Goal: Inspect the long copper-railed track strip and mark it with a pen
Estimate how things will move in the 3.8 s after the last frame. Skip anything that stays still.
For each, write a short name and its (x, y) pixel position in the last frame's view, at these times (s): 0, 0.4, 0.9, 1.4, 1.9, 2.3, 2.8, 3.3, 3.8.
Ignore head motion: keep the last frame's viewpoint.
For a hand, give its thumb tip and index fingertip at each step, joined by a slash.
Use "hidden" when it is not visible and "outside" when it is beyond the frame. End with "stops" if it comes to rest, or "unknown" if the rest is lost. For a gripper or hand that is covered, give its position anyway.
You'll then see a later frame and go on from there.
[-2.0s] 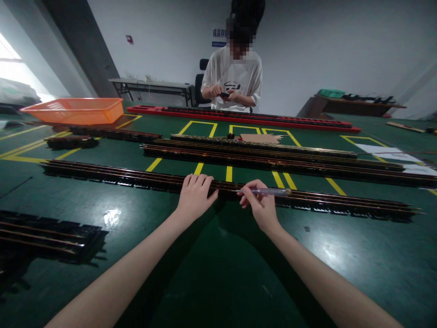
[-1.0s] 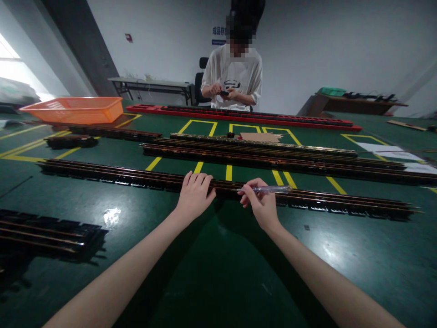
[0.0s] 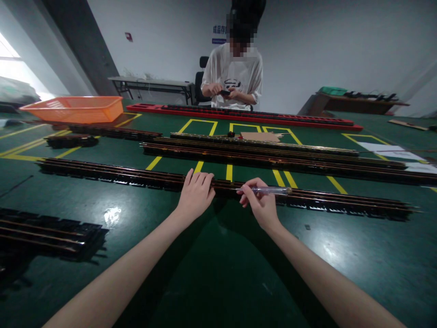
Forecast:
long black copper-railed track strip: (218, 188) (214, 187) (211, 186) (207, 186) stops
left hand: (212, 186)/(213, 177) (208, 186)/(215, 178) (204, 186)/(214, 177) (202, 186)/(213, 178) (215, 190)/(214, 179) (218, 189)/(213, 179) (217, 189)/(213, 178) stops

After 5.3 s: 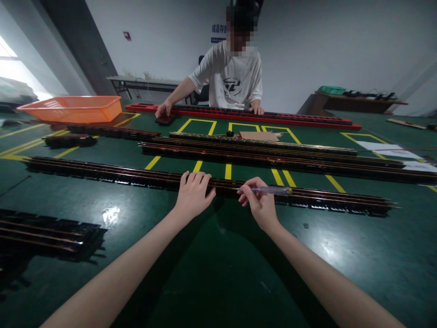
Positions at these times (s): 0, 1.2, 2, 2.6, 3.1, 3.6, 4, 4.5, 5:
long black copper-railed track strip: (203, 185) (195, 184) (194, 184) (194, 184) (194, 183) (194, 183) stops
left hand: (213, 187)/(211, 178) (206, 185)/(213, 178) (206, 186)/(212, 178) (206, 186)/(213, 178) (207, 186)/(213, 178) (206, 186)/(213, 178) (207, 185)/(213, 178) (208, 181)/(215, 175) (223, 184)/(214, 174)
right hand: (241, 186)/(242, 189) (239, 185)/(241, 189) (243, 185)/(244, 188) (244, 184)/(245, 188) (250, 183)/(251, 188) (249, 183)/(251, 187) stops

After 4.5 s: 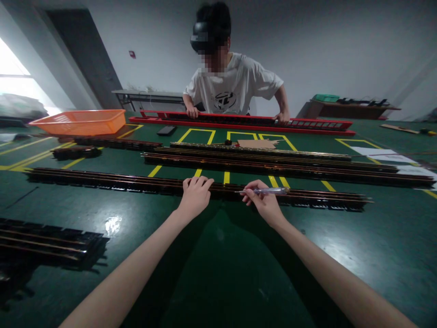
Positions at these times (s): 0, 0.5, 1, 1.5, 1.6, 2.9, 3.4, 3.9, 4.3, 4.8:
long black copper-railed track strip: (193, 189) (192, 189) (194, 188) (193, 189) (193, 189) (192, 188) (191, 189) (184, 186) (182, 187) (181, 187)
left hand: (207, 189)/(214, 183) (222, 192)/(213, 182) (221, 191)/(212, 182) (221, 191)/(212, 182) (221, 191)/(213, 182) (222, 192)/(213, 182) (220, 191)/(216, 182) (214, 190)/(217, 182) (211, 190)/(217, 182) (210, 190)/(216, 181)

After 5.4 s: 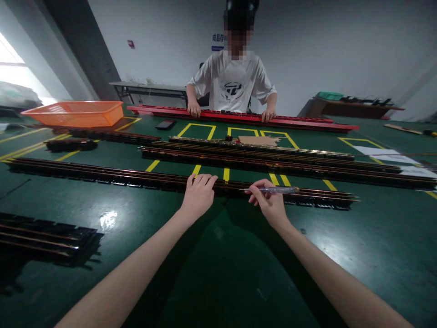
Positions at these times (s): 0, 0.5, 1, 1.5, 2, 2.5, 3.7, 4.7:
long black copper-railed track strip: (179, 183) (179, 183) (180, 183) (179, 182) (179, 182) (177, 182) (166, 181) (165, 181)
left hand: (210, 187)/(217, 179) (210, 187)/(216, 179) (211, 187)/(217, 179) (223, 189)/(217, 180) (224, 189)/(214, 179) (222, 188)/(215, 178) (211, 186)/(216, 178) (210, 186)/(216, 179)

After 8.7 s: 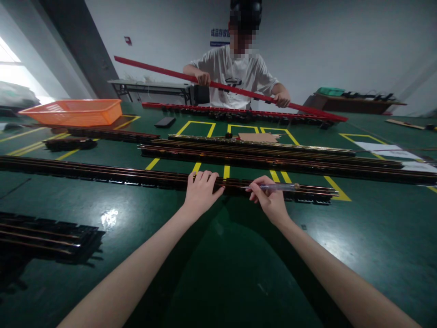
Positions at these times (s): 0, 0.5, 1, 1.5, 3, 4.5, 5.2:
long black copper-railed track strip: (163, 179) (159, 179) (154, 178) (152, 178) (152, 178) (148, 178) (144, 178)
left hand: (223, 186)/(217, 177) (218, 185)/(217, 176) (213, 184)/(217, 176) (211, 184)/(218, 176) (211, 183)/(217, 176) (223, 187)/(218, 177) (219, 185)/(218, 176)
right hand: (249, 184)/(251, 188) (250, 184)/(251, 188) (250, 183)/(252, 187) (252, 183)/(253, 186) (259, 180)/(260, 185) (250, 183)/(252, 187) (251, 183)/(253, 186)

